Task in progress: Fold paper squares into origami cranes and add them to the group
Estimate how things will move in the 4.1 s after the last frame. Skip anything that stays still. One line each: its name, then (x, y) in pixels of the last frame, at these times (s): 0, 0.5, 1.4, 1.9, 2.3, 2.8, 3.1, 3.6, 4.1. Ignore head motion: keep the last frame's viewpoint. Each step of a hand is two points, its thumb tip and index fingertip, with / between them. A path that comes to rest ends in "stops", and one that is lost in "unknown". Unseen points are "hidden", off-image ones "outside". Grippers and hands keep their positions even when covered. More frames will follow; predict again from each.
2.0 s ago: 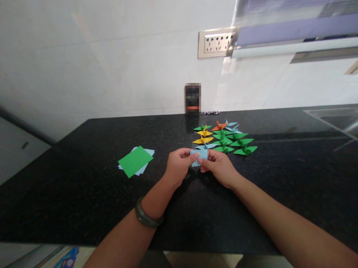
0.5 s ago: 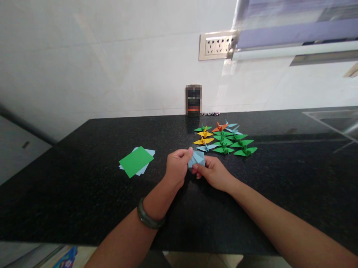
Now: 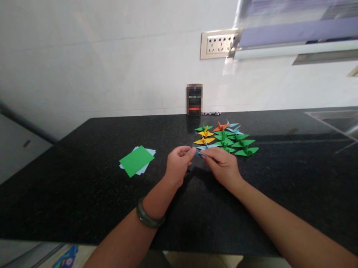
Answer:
left hand: (196, 148)/(193, 149) (194, 148)/(196, 152) (205, 156)/(203, 151) (201, 154)/(201, 153) (200, 154)/(200, 154) (202, 155)/(200, 157) (200, 154)/(196, 162) (197, 149)/(199, 154) (200, 153)/(203, 157)
right hand: (204, 156)/(198, 155) (204, 159)/(197, 156) (206, 152)/(207, 157) (205, 153)/(205, 159) (199, 159)/(199, 155) (200, 161)/(201, 161) (198, 162)/(199, 165) (200, 157)/(201, 156) (203, 156)/(203, 154)

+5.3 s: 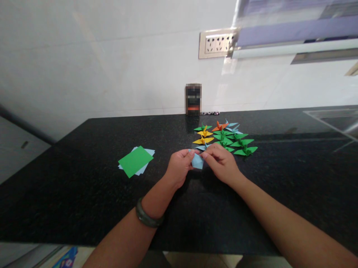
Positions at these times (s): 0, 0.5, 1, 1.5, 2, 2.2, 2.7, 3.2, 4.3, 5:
light blue origami paper: (197, 161) (197, 160) (196, 162) (196, 159) (202, 152) (200, 161) (202, 161) (201, 163) (197, 155) (201, 151)
left hand: (197, 150)/(200, 153) (197, 152)/(199, 154) (195, 149)/(196, 156) (194, 149)/(195, 156) (204, 157)/(200, 158) (202, 155)/(200, 154) (198, 155)/(196, 153) (202, 155)/(200, 160) (198, 151)/(196, 152) (202, 161)/(198, 150)
right hand: (203, 155)/(202, 159) (196, 161)/(200, 166) (196, 158)/(197, 167) (198, 154)/(200, 162) (202, 153)/(202, 156) (200, 158)/(200, 158) (204, 156)/(204, 157) (201, 156)/(202, 159) (200, 160)/(198, 156) (206, 151)/(205, 155)

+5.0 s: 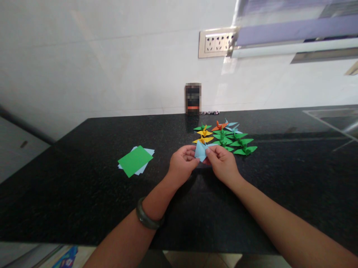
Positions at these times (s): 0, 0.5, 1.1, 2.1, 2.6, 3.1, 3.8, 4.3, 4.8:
light blue origami paper: (201, 151) (199, 148) (196, 148) (196, 155) (200, 160) (204, 157) (198, 157) (195, 156) (198, 157)
left hand: (201, 161)/(197, 149) (196, 153)/(193, 154) (197, 152)/(196, 152) (197, 153)/(200, 153) (203, 154)/(205, 156) (199, 150)/(205, 154) (199, 151)/(201, 156) (195, 151)/(198, 153) (196, 154)/(199, 160)
right hand: (206, 150)/(204, 154) (206, 151)/(204, 151) (205, 150)/(199, 143) (202, 159)/(196, 159) (200, 157)/(202, 152) (203, 153)/(204, 154) (199, 158)/(198, 151) (198, 157)/(203, 153) (200, 156)/(202, 154)

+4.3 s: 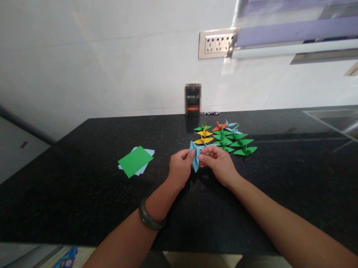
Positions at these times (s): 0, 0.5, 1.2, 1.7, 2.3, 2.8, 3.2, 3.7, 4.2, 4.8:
light blue origami paper: (195, 156) (198, 157) (198, 163) (194, 157) (203, 155) (203, 153) (203, 156) (200, 152) stops
left hand: (196, 151)/(198, 153) (196, 154)/(199, 161) (197, 153)/(200, 158) (191, 150)/(193, 155) (204, 158)/(202, 162) (201, 157)/(202, 156) (197, 148)/(201, 158) (203, 159)/(205, 153) (203, 157)/(207, 155) (204, 156)/(205, 148)
right hand: (198, 157)/(203, 153) (200, 156)/(202, 155) (195, 160)/(196, 169) (195, 166)/(197, 164) (203, 151)/(211, 160) (208, 144)/(205, 150) (206, 152)/(202, 151) (204, 156)/(203, 150) (208, 150)/(203, 148) (206, 150)/(200, 147)

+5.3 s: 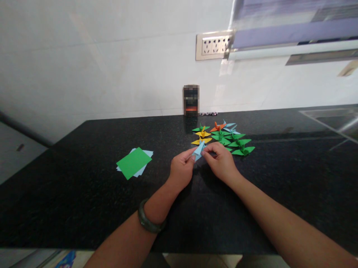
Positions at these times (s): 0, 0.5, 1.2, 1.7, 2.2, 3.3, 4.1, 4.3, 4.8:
light blue origami paper: (199, 152) (200, 151) (199, 154) (194, 154) (198, 156) (195, 156) (196, 157) (195, 157) (197, 163)
left hand: (197, 157)/(199, 147) (200, 157)/(200, 152) (196, 152)/(201, 150) (194, 150)/(197, 152) (198, 155)/(199, 154) (193, 153)/(194, 154) (194, 154)/(195, 154) (193, 154)/(194, 155) (196, 153)/(197, 154)
right hand: (204, 152)/(204, 154) (202, 156)/(200, 156) (201, 161)/(193, 157) (201, 157)/(202, 158) (201, 155)/(203, 152) (199, 157)/(202, 163) (196, 155)/(201, 157) (195, 155)/(199, 156) (195, 157)/(197, 158)

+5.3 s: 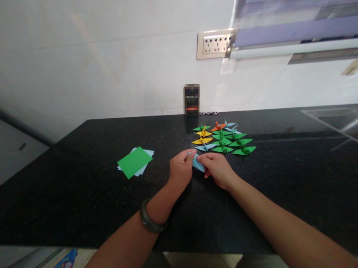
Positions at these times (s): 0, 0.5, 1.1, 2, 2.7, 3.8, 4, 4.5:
light blue origami paper: (197, 162) (193, 155) (198, 151) (198, 159) (202, 163) (200, 153) (202, 154) (201, 157)
left hand: (194, 151)/(197, 152) (187, 147)/(190, 146) (203, 159)/(196, 146) (199, 152)/(202, 154) (202, 158)/(205, 165) (203, 157)/(202, 159) stops
right hand: (196, 157)/(198, 164) (194, 163)/(196, 158) (203, 151)/(201, 153) (200, 153)/(199, 156) (203, 148)/(203, 152) (200, 157)/(203, 148) (200, 156)/(200, 150) (204, 150)/(203, 150)

